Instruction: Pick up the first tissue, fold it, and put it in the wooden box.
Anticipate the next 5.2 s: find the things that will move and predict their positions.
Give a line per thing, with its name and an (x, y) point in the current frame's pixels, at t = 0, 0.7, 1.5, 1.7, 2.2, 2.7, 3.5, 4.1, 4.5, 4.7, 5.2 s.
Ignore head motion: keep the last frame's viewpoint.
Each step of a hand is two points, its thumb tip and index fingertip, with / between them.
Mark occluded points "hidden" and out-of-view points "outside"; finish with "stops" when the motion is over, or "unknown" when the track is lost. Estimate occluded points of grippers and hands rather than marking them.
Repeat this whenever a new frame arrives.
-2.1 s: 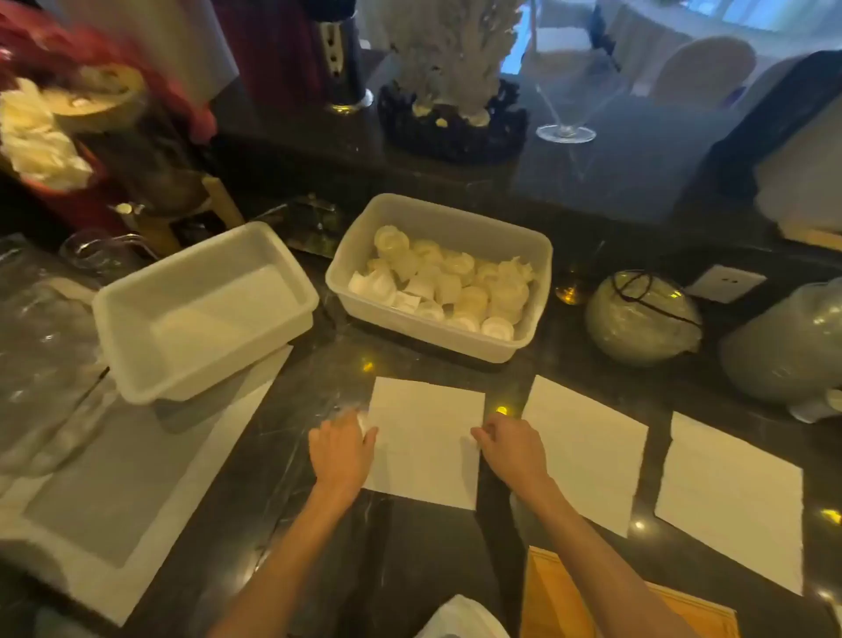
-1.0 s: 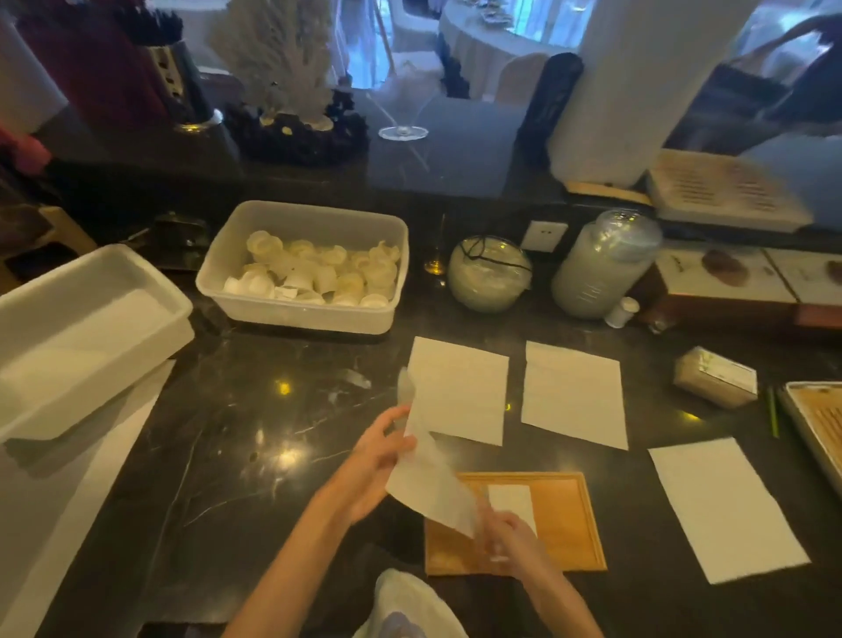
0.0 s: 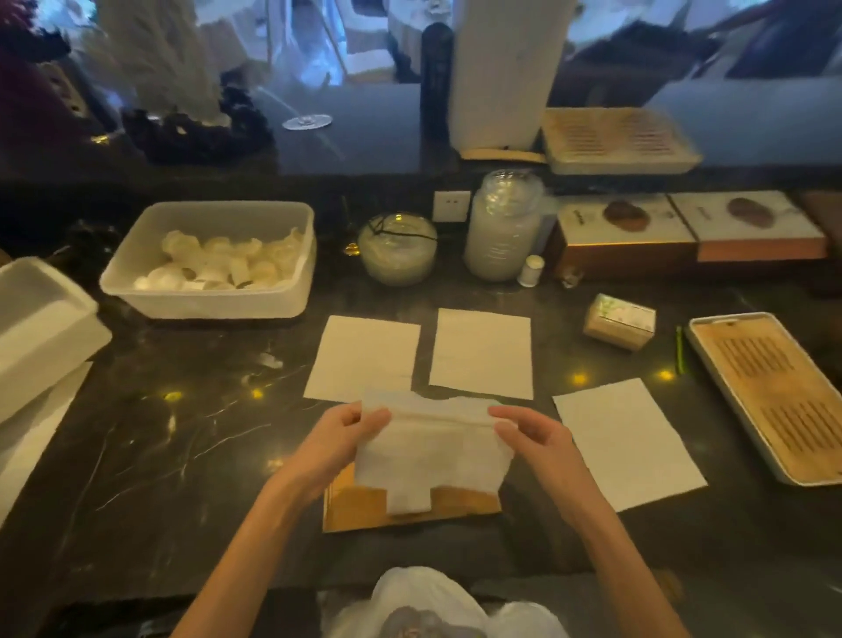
white paper tissue: (432, 445) (455, 400) (497, 405) (489, 398) (480, 374) (487, 421) (469, 441) (476, 427) (471, 424) (462, 417) (466, 417)
left hand: (389, 409)/(403, 414) (383, 383)/(403, 397) (433, 365)/(432, 349) (459, 355)/(473, 338) (408, 296)/(445, 303) (462, 399)/(464, 371) (437, 385)/(449, 368) (427, 364)/(451, 369) (445, 394)/(439, 371) (439, 391)/(428, 364) (431, 392)/(443, 377)
right hand: (498, 423)/(490, 407) (532, 372)/(540, 340) (580, 372)/(563, 379) (546, 385)/(549, 350) (493, 378)/(487, 357) (503, 384)/(499, 384) (500, 391)/(492, 386) (513, 377)/(502, 379) (509, 364)/(501, 355) (489, 400)/(490, 390) (491, 393)/(489, 380)

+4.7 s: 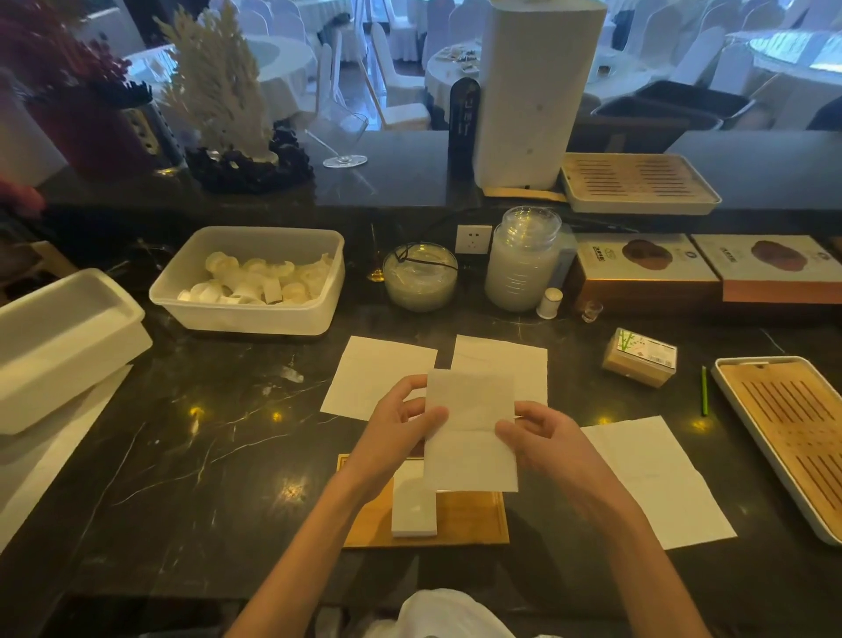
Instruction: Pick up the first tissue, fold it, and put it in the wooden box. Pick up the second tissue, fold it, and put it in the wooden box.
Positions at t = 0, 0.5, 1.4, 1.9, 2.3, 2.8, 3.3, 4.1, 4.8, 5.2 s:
white paper tissue: (470, 430) (473, 431) (458, 448) (426, 486) (417, 497) (416, 497) (415, 495) (424, 482) stops
left hand: (447, 402)/(439, 376) (440, 402)/(452, 387) (444, 433)/(439, 414) (403, 471)/(409, 470) (393, 486)/(391, 482) (392, 497)/(388, 489) (393, 492)/(391, 496) (361, 477)/(341, 459) (333, 370)/(324, 369) (336, 370)/(336, 378)
right hand: (497, 414)/(499, 405) (500, 409)/(498, 396) (478, 417)/(483, 385) (440, 465)/(435, 464) (435, 484)/(435, 473) (435, 500)/(444, 486) (439, 501)/(440, 496) (480, 459)/(492, 454) (431, 379)/(430, 394) (417, 370)/(421, 373)

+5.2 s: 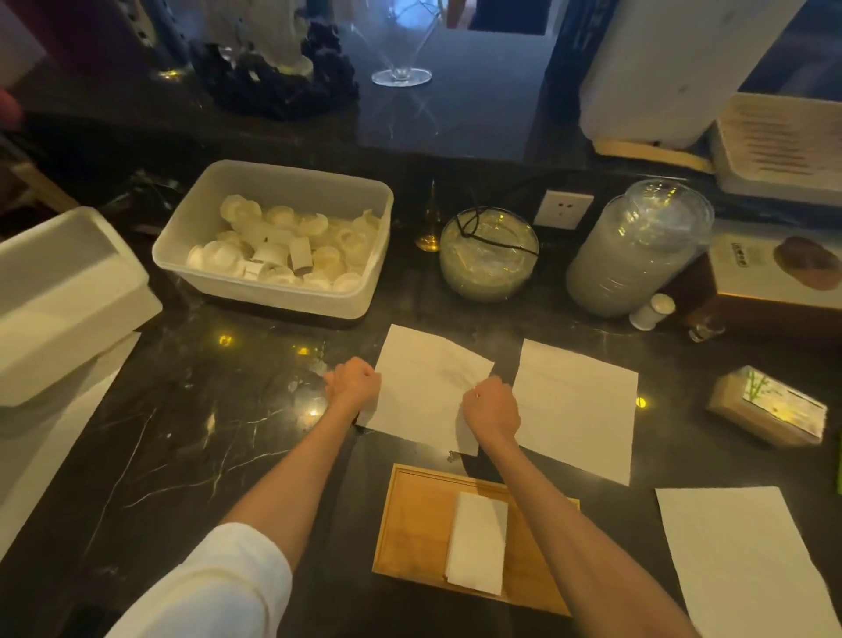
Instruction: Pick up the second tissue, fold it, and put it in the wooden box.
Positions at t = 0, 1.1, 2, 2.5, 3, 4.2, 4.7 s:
white paper tissue: (425, 389) (545, 468) (590, 487) (602, 481) (584, 470) (558, 453) (537, 437)
left hand: (374, 373)/(374, 383) (502, 423)/(519, 411) (512, 427)/(530, 441) (516, 417)/(531, 414) (500, 404)/(511, 397) (532, 416)/(534, 406) (509, 390)/(512, 385)
right hand: (474, 387)/(478, 389) (597, 461)/(574, 446) (689, 457)/(683, 469) (694, 446)/(705, 455) (688, 452)/(685, 465) (610, 405)/(608, 411) (574, 461)/(578, 435)

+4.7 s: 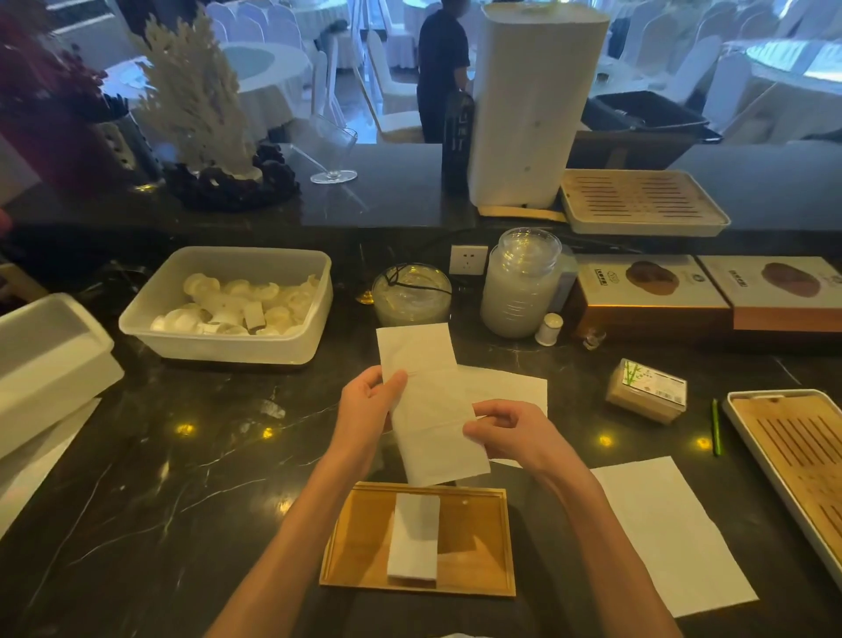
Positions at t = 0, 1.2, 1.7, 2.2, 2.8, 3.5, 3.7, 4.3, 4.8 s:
white paper tissue: (432, 405) (463, 432) (459, 429) (458, 434) (462, 423) (437, 416) (437, 424) (444, 442) (427, 487)
left hand: (403, 369)/(407, 367) (424, 383)/(427, 363) (428, 404)/(430, 385) (433, 420)/(428, 384) (420, 398)/(433, 382) (449, 444)/(426, 395) (450, 447)/(426, 406) (420, 434)/(427, 440) (406, 479)/(407, 481)
right hand: (461, 419)/(466, 402) (478, 380)/(474, 370) (489, 365)/(475, 371) (467, 415)/(478, 381) (481, 412)/(477, 410) (460, 415)/(467, 394) (459, 413)/(469, 393) (460, 420)/(470, 397) (440, 488)/(440, 484)

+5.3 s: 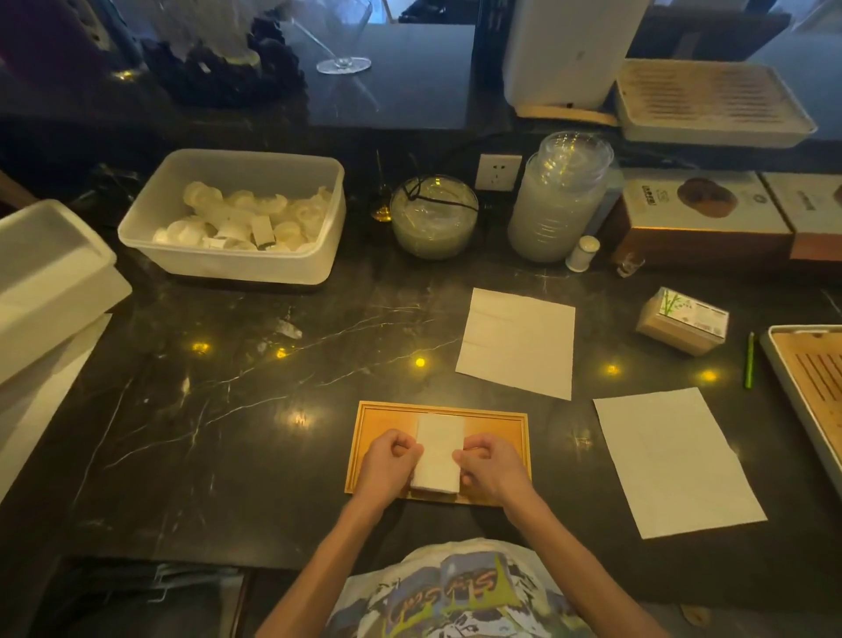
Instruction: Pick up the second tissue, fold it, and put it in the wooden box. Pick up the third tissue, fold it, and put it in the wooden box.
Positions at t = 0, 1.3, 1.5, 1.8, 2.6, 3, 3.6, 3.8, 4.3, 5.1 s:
white paper tissue: (517, 343) (517, 343) (517, 343) (520, 343) (519, 361) (561, 350) (507, 333) (481, 339) (490, 369) (525, 341)
left hand: (418, 445)/(417, 449) (431, 351)/(440, 359) (459, 312)/(456, 327) (475, 333)/(464, 336) (495, 350)/(482, 368) (528, 333)/(525, 341) (497, 309)/(495, 266) (462, 319)/(454, 295) (440, 341)/(443, 342) (446, 298)/(463, 305)
right hand: (454, 453)/(459, 445) (516, 375)/(511, 378) (562, 339)/(560, 349) (567, 349)/(569, 365) (550, 377)/(537, 378) (571, 369)/(552, 368) (571, 348)/(535, 360) (519, 362)/(503, 354) (551, 369)/(546, 353) (623, 316)/(618, 323)

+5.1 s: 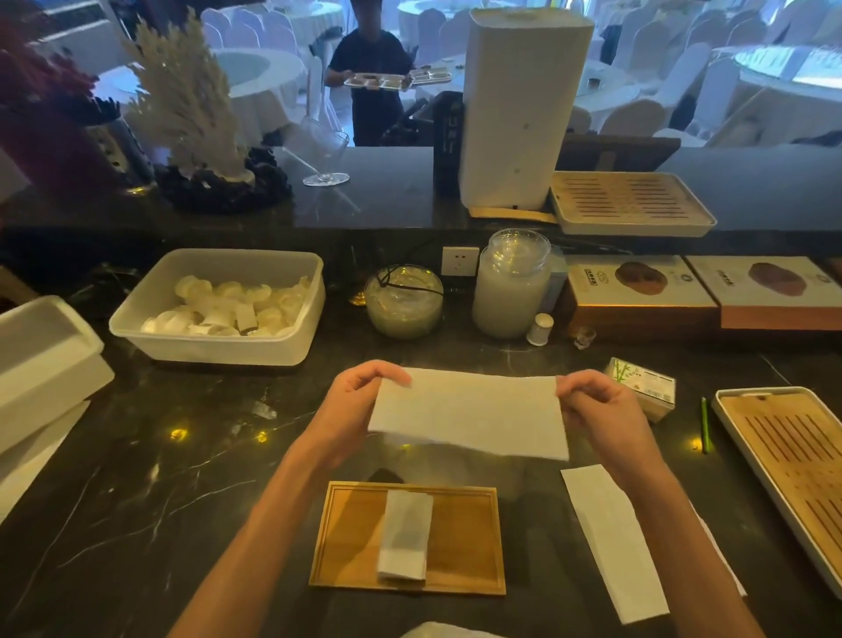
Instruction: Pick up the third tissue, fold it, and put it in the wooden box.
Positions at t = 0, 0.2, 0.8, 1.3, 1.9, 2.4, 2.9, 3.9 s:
white paper tissue: (471, 412) (463, 418) (483, 410) (436, 425) (443, 414) (452, 412) (457, 416) (461, 412)
left hand: (399, 375)/(412, 381) (399, 377)/(409, 382) (414, 398)/(427, 380) (415, 381)/(424, 382) (418, 378)/(431, 380) (421, 380)/(433, 378) (426, 382)/(438, 367) (434, 393)/(433, 368)
right hand: (559, 386)/(549, 393) (553, 388)/(543, 392) (493, 371)/(496, 353) (494, 355)/(462, 377) (476, 392)/(473, 388) (483, 387)/(480, 379) (488, 377)/(483, 366) (508, 359)/(500, 331)

